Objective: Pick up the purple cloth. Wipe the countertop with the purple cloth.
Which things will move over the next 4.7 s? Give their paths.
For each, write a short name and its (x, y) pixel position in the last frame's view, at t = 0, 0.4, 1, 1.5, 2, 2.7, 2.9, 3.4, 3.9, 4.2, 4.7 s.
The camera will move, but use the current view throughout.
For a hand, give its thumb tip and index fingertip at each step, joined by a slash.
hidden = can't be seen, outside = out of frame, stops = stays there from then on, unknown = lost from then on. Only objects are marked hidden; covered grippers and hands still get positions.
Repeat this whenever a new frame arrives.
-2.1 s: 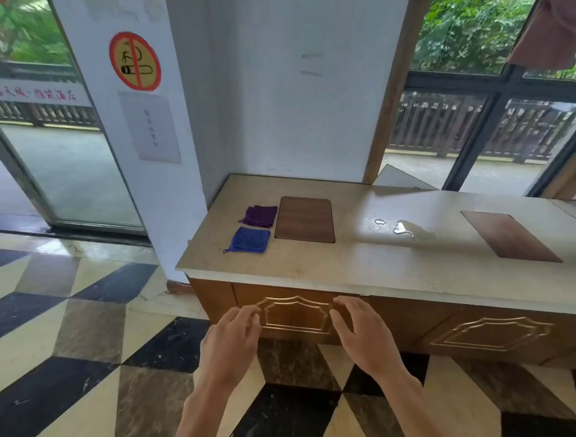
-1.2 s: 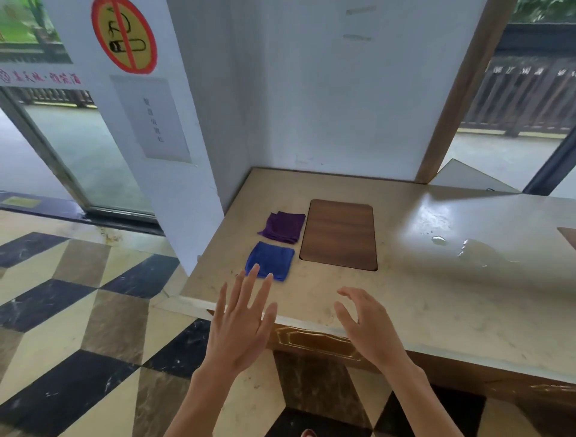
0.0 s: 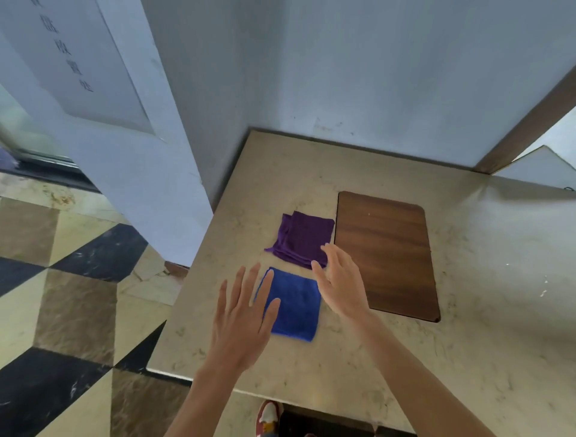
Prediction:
purple cloth: (303, 239) (303, 239) (306, 243) (309, 242) (323, 232) (415, 278) (468, 306) outside outside outside outside
left hand: (273, 300)/(267, 270) (270, 277)/(265, 261) (258, 276)/(254, 262) (257, 273)/(254, 257) (277, 269)/(273, 252) (359, 296)/(358, 266) (395, 315)/(394, 281) (549, 396)/(536, 352) outside outside outside
right hand: (315, 263)/(323, 247) (289, 240)/(301, 226) (278, 230)/(303, 220) (295, 226)/(302, 217) (329, 216)/(323, 213) (444, 285)/(444, 266) (506, 317)/(502, 301) outside outside outside outside

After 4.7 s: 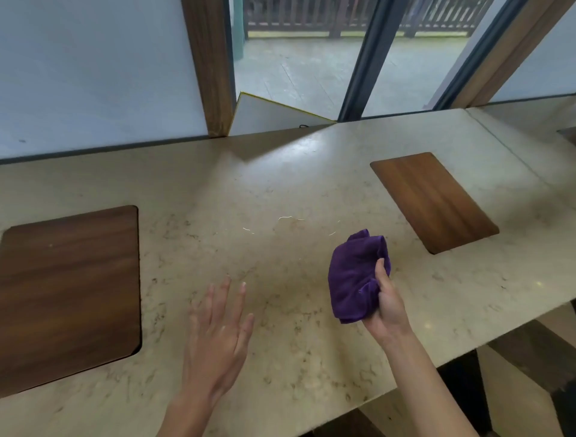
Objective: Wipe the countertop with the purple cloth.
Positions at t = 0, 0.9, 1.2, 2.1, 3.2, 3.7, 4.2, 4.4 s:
purple cloth: (357, 276) (331, 261) (329, 262) (317, 272) (310, 231) (295, 219) (301, 238) (307, 239)
left hand: (248, 317)/(241, 283) (250, 308)/(234, 286) (244, 312)/(231, 290) (243, 320)/(230, 299) stops
right hand: (379, 260)/(360, 255) (311, 259)/(310, 243) (315, 260)/(316, 240) (301, 281)/(299, 256) (294, 229)/(295, 212) (277, 217)/(279, 199) (286, 239)/(283, 225) (294, 237)/(291, 224)

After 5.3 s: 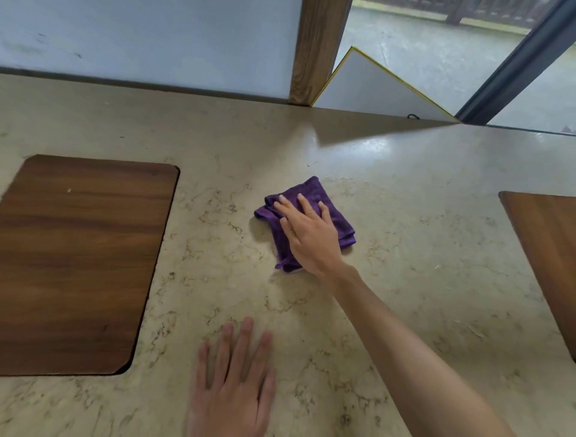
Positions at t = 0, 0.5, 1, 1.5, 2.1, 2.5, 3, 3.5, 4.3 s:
purple cloth: (305, 223) (302, 270) (321, 305) (393, 332) (399, 323) (465, 273) (516, 313) (486, 352) (318, 355)
left hand: (266, 368)/(257, 330) (265, 369)/(237, 330) (264, 373)/(238, 330) (263, 377)/(236, 331) (264, 374)/(237, 329) (261, 374)/(236, 331) (263, 371)/(237, 329) (260, 373)/(234, 329) (231, 387)/(209, 340)
right hand: (283, 216)/(276, 200) (274, 279)/(267, 255) (298, 320)/(292, 288) (385, 341)/(378, 306) (382, 328)/(378, 297) (453, 276)/(448, 251) (501, 314)/(497, 287) (465, 350)/(465, 317) (299, 364)/(300, 326)

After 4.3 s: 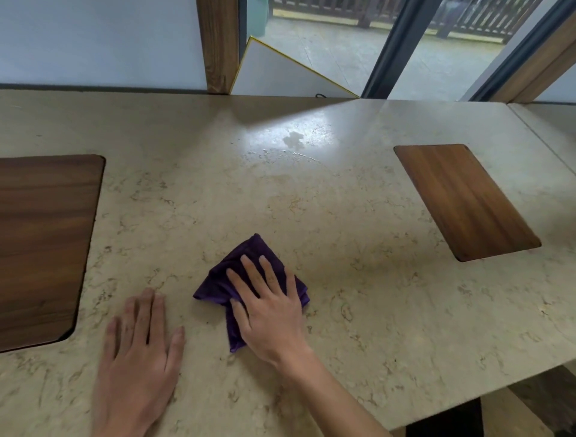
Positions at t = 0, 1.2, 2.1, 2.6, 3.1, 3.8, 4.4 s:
purple cloth: (252, 288) (327, 169) (230, 241) (266, 271) (408, 248) (371, 268) (343, 285)
right hand: (236, 297)/(234, 268) (312, 164)/(315, 152) (210, 252)/(206, 230) (257, 279)/(257, 255) (397, 249)/(398, 231) (354, 275)/(351, 254) (321, 300)/(323, 269)

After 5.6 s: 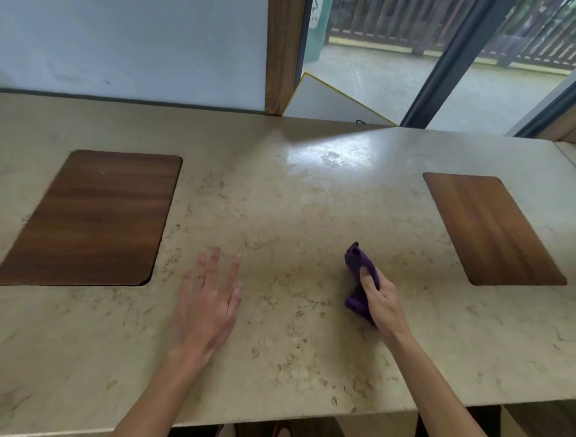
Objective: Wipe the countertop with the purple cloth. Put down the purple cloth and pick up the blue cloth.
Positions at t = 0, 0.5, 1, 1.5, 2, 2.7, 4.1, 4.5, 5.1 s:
purple cloth: (362, 282) (350, 292) (273, 300) outside outside outside outside outside outside
left hand: (237, 285)/(233, 254) (264, 296)/(262, 267) (143, 334)/(139, 280) outside outside outside outside outside outside
right hand: (364, 266)/(356, 259) (387, 271)/(353, 262) (312, 266)/(264, 261) outside outside outside outside outside outside

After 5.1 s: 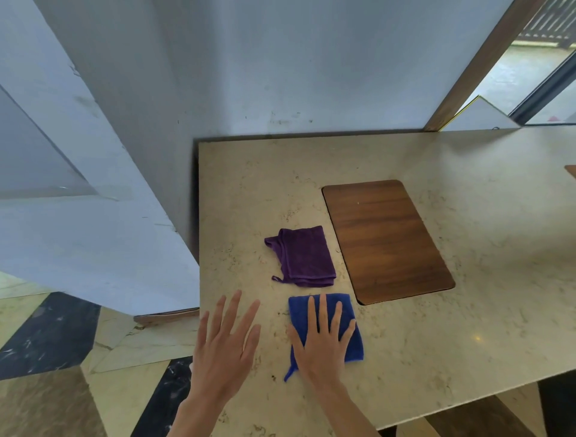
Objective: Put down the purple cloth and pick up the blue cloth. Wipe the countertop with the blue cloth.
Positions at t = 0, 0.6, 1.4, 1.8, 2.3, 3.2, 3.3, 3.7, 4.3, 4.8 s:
blue cloth: (325, 330) (334, 329) (513, 357) outside outside outside outside (545, 273) (532, 261) (496, 200)
left hand: (254, 327)/(253, 301) (256, 326)/(254, 298) (411, 329)/(403, 298) outside outside (538, 270)/(523, 251) (534, 271)/(515, 255) (510, 279)/(488, 265) (483, 251)/(469, 235) (474, 253)/(460, 237)
right hand: (290, 328)/(313, 307) (320, 310)/(331, 297) outside/(524, 330) outside outside outside (575, 246)/(565, 237) (529, 281)/(514, 264) (516, 265)/(497, 254) (479, 207)/(465, 194)

